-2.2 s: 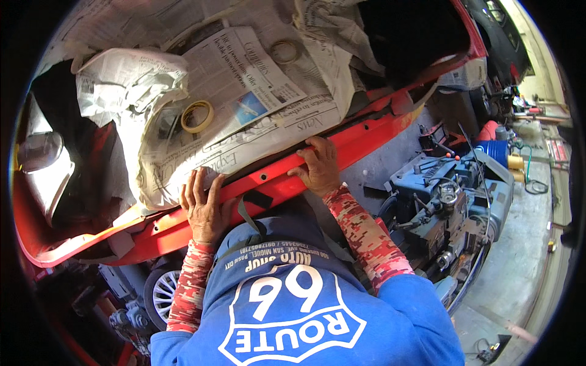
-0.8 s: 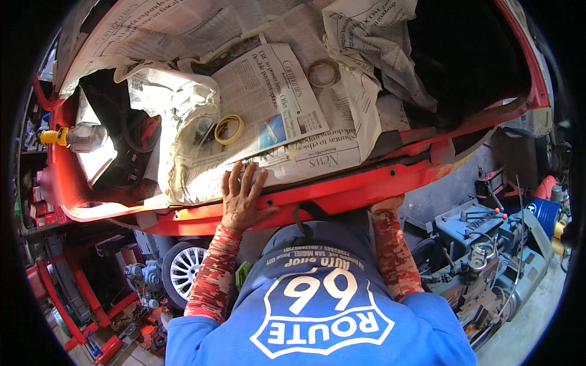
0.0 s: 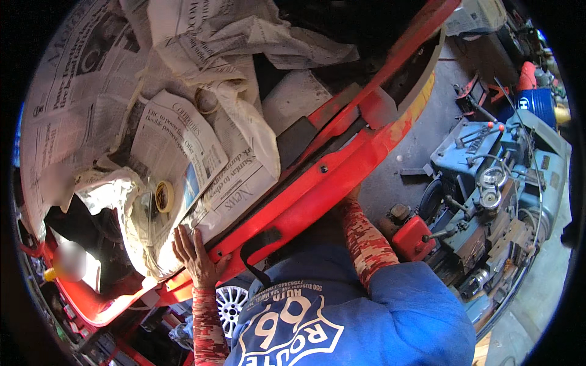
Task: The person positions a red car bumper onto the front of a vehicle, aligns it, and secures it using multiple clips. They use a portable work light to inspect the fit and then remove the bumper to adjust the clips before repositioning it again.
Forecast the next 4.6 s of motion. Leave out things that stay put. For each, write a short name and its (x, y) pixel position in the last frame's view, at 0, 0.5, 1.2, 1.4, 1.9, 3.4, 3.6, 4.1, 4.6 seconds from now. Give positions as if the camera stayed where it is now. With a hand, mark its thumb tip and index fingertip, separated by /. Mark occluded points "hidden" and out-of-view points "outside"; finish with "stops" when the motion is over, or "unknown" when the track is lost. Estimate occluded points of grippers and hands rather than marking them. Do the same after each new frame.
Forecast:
red car bumper: (270, 222) (277, 205) (285, 200) (292, 201) (283, 205) (280, 212) (278, 214) (280, 210) (314, 183)
left hand: (231, 253)/(195, 228) (238, 251)/(189, 223) (232, 245)/(187, 219) (235, 245)/(191, 219) (278, 216)/(262, 196) (315, 185)/(301, 153) (315, 183)/(297, 140) (316, 179)/(292, 126) (307, 180)/(280, 130)
right hand: (362, 168)/(346, 159) (356, 152)/(339, 139) (372, 124)/(385, 128) (373, 125)/(386, 129) (386, 127)/(389, 128) (360, 146)/(341, 133) (383, 141)/(363, 125) (366, 134)/(375, 129) (389, 125)/(379, 131)

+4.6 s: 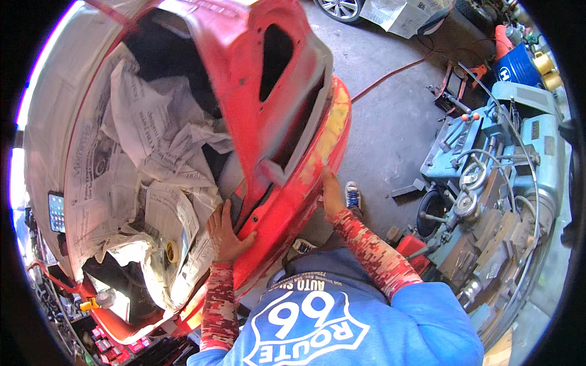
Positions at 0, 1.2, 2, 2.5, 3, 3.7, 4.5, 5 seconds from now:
red car bumper: (264, 233) (324, 148) (330, 88) (333, 88) (332, 86) (316, 111) (267, 229) (233, 275)
left hand: (256, 232)/(226, 201) (262, 246)/(248, 235) unknown
right hand: (324, 170)/(327, 173) (326, 77)/(326, 84) (290, 59)/(283, 48) (299, 64)/(291, 48) (300, 58)/(291, 44) (329, 100)/(319, 113) (335, 88)/(324, 96) (299, 209)/(289, 194)

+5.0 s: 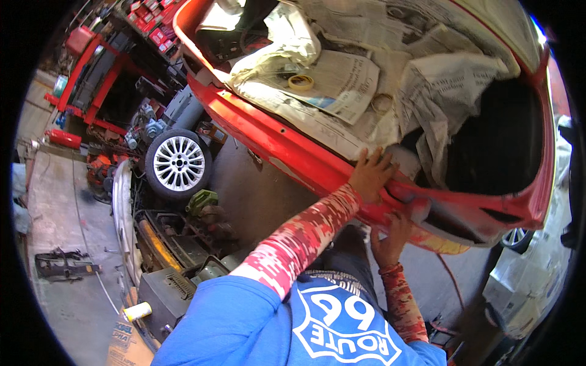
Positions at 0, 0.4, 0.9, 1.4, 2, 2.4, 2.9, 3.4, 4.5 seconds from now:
red car bumper: (298, 157) (274, 142) (288, 152) (239, 113) (234, 102) (228, 107) (226, 105) (234, 115) (251, 119)
left hand: (379, 198)/(397, 163) (372, 175)/(383, 148) (186, 141)/(190, 144) (200, 95)/(215, 104) (203, 85)/(217, 95) (199, 87)/(213, 96) (199, 86)/(212, 95) (197, 99)/(207, 110) (229, 113)/(227, 123)
right hand: (378, 226)/(392, 217) (360, 209)/(383, 193) (369, 212)/(390, 198) (276, 139)/(295, 122) (253, 120)/(269, 97) (243, 118)/(260, 98) (236, 114)/(255, 92) (234, 113)/(255, 94) (256, 128)/(275, 100)

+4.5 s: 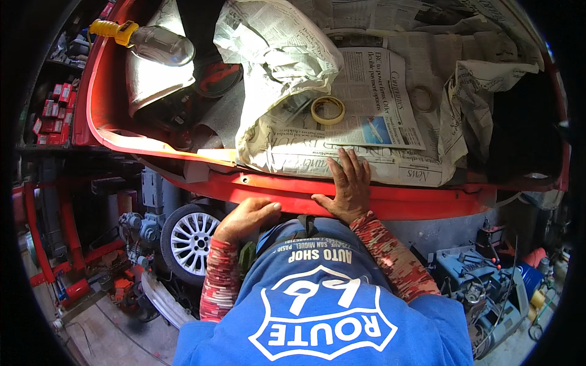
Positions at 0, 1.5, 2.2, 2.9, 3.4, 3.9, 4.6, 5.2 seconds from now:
flat newspaper sheet with blue photo: (374, 99) (387, 107) (441, 97) (440, 101) stops
crumpled taped newspaper: (279, 69) (255, 55) (258, 52) (268, 62) stops
bunch of small black clips: hidden hidden hidden hidden (420, 107) (423, 101) (367, 115) (362, 116)
left hand: (276, 204)/(276, 212) (274, 96)/(277, 107) (267, 97)/(275, 98) (288, 118)/(296, 124) (304, 122)/(308, 118) (284, 130)/(289, 127) (286, 138)/(290, 133) (336, 141)/(333, 124)
right hand: (315, 197)/(328, 159) (424, 109)/(427, 110) (438, 90)/(448, 82) (349, 85)/(349, 80) (413, 95)/(412, 94) (420, 88)/(417, 92) (361, 98)/(357, 107) (371, 103)/(359, 115)

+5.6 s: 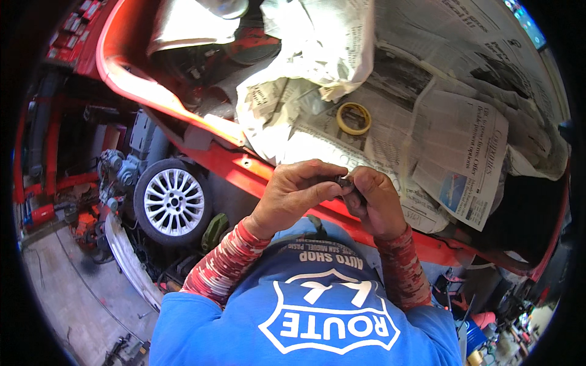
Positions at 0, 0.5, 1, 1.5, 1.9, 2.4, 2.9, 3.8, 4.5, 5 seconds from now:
red car bumper: (316, 206) (316, 206) (316, 206) (316, 206) (316, 206) (316, 206) (316, 206) (305, 198) (313, 198) (319, 198)
bunch of small black clips: (348, 187) (311, 212) (289, 222) (290, 218) (290, 209) (295, 206) (296, 210) hidden (324, 177) (318, 174)
single small black clip: hidden (280, 206) (257, 202) (279, 200) (281, 198) (288, 198) (282, 200) (245, 178) hidden hidden
left hand: (338, 190)/(345, 173) (272, 215)/(279, 196) (255, 213)/(258, 195) (271, 205)/(272, 188) (271, 211)/(270, 194) (280, 214)/(281, 204) (279, 207)/(275, 197) (246, 181)/(242, 180) (231, 184)/(237, 185) (245, 179)/(247, 180)
right hand: (361, 171)/(348, 187) (290, 211)/(288, 202) (304, 182)/(267, 202) (312, 173)/(262, 189) (314, 169)/(266, 184) (305, 179)/(279, 184) (295, 187)/(286, 191) (294, 200)/(303, 188) (300, 191)/(313, 181) (298, 190)/(308, 182)

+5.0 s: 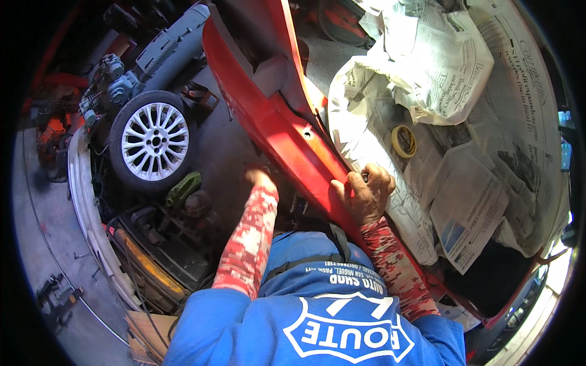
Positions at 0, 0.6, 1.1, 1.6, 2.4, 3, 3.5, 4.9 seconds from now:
red car bumper: (343, 199) (344, 196) (343, 193) (342, 200) (336, 198) (336, 194) (334, 191) (341, 197)
bunch of small black clips: (364, 177) hidden hidden hidden hidden hidden hidden (351, 188)
single small black clip: hidden hidden hidden (298, 132) (302, 131) (301, 131) (307, 120) (310, 134)
left hand: (259, 148)/(256, 149) (249, 151)/(252, 154) (245, 142)/(246, 145) (296, 134)/(296, 127) (296, 135)/(301, 130) (300, 136)/(299, 129) (303, 133)/(303, 132) (309, 156)/(311, 151)
right hand: (335, 184)/(352, 180) (333, 180)/(347, 174) (334, 179)/(347, 170) (332, 177)/(351, 170) (326, 182)/(347, 174) (328, 180)/(349, 172) (328, 179)/(349, 172) (357, 180)/(359, 164)

